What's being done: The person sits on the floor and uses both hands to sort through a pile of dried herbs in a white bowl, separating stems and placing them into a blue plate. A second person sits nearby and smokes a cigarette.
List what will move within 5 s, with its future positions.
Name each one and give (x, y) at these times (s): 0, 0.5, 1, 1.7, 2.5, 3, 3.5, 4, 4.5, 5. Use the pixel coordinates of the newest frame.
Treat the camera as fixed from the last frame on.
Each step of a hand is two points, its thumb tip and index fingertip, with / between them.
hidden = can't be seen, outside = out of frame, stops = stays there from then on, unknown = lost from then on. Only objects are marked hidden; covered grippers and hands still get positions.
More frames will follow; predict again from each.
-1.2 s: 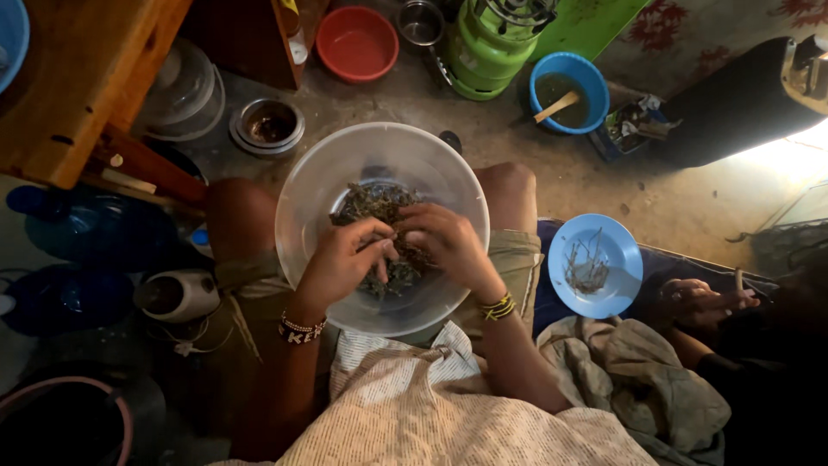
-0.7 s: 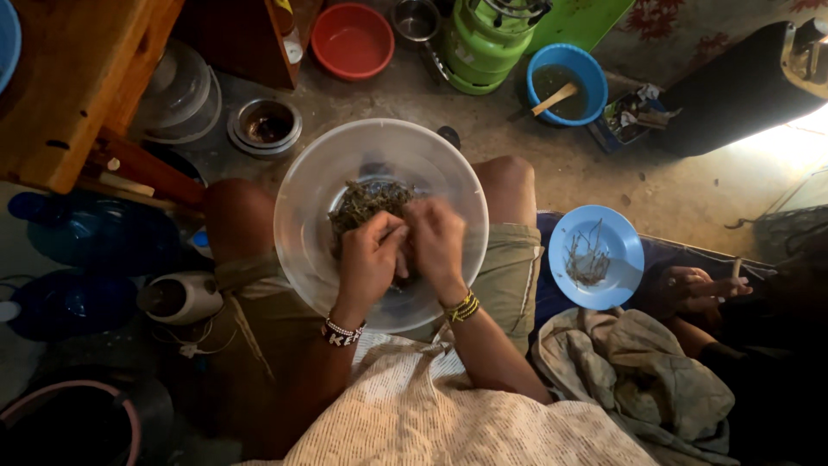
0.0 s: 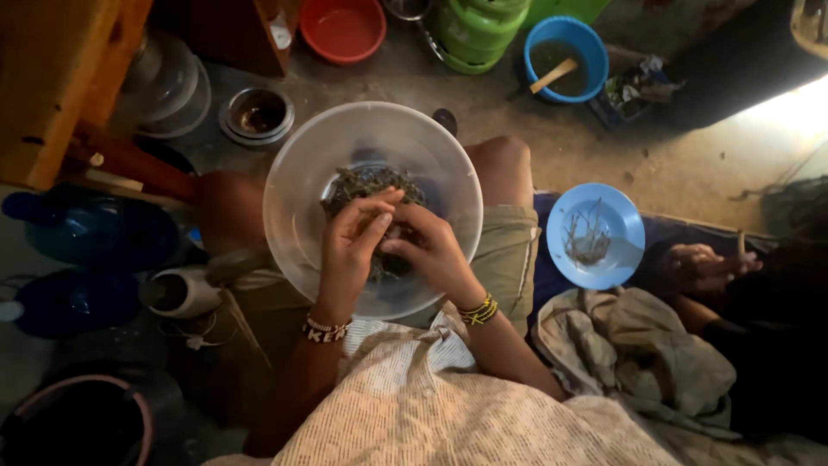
thin dried herb stem: (392, 220) (580, 222) hidden hidden hidden hidden hidden hidden hidden hidden
thin dried herb stem: hidden hidden hidden (377, 210) (381, 223) (380, 221) (400, 237) (411, 218) (407, 236) (391, 237)
left hand: (383, 214)/(390, 207) (383, 234)/(382, 224) (377, 223)/(377, 219) (363, 199)/(364, 194) (382, 218)/(375, 217) (353, 191)/(354, 214) (398, 233)/(397, 240) (371, 213)/(381, 196) (400, 224)/(399, 228) (386, 212)/(387, 218)
right hand: (388, 243)/(389, 221) (577, 221)/(577, 219) (415, 243)/(415, 211) (391, 227)/(393, 210) (385, 233)/(390, 211) (401, 236)/(406, 216) (404, 241)/(406, 211) (431, 224)/(435, 204) (406, 247)/(397, 192) (402, 246)/(398, 237)

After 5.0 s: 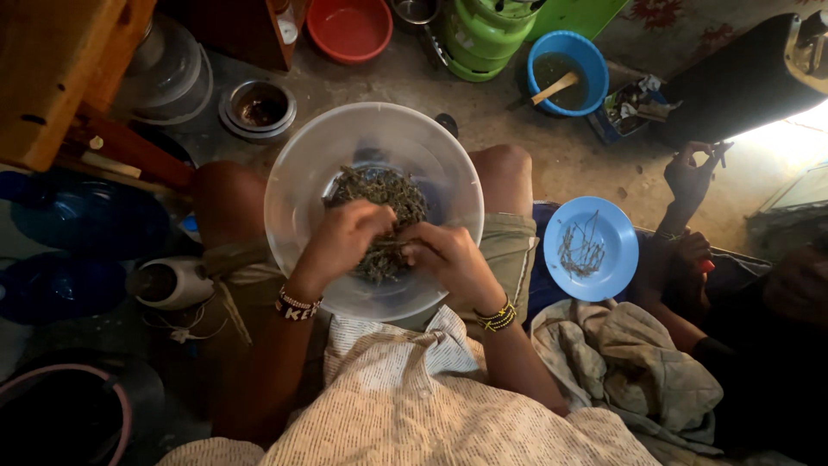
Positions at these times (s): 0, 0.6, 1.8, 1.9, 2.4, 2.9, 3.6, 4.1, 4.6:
thin dried herb stem: (395, 241) (394, 256) (409, 233) (423, 238) (578, 255) hidden hidden hidden hidden
leafy dried herb sprig: hidden hidden hidden hidden hidden (396, 229) (416, 223) (400, 227) (415, 247)
left hand: (391, 215)/(391, 221) (395, 265)/(389, 263) (407, 231)/(403, 243) (413, 238)/(409, 247) (400, 247)/(395, 229) (392, 238)/(391, 220) (386, 225)/(390, 213) (397, 221)/(395, 220) (342, 198)/(338, 197)
right hand: (406, 250)/(402, 241) (399, 271)/(405, 267) (416, 238)/(420, 233) (437, 236)/(440, 234) (584, 240)/(586, 243) (406, 228)/(408, 221) (450, 210)/(450, 218) (411, 227)/(406, 220) (421, 251)/(427, 255)

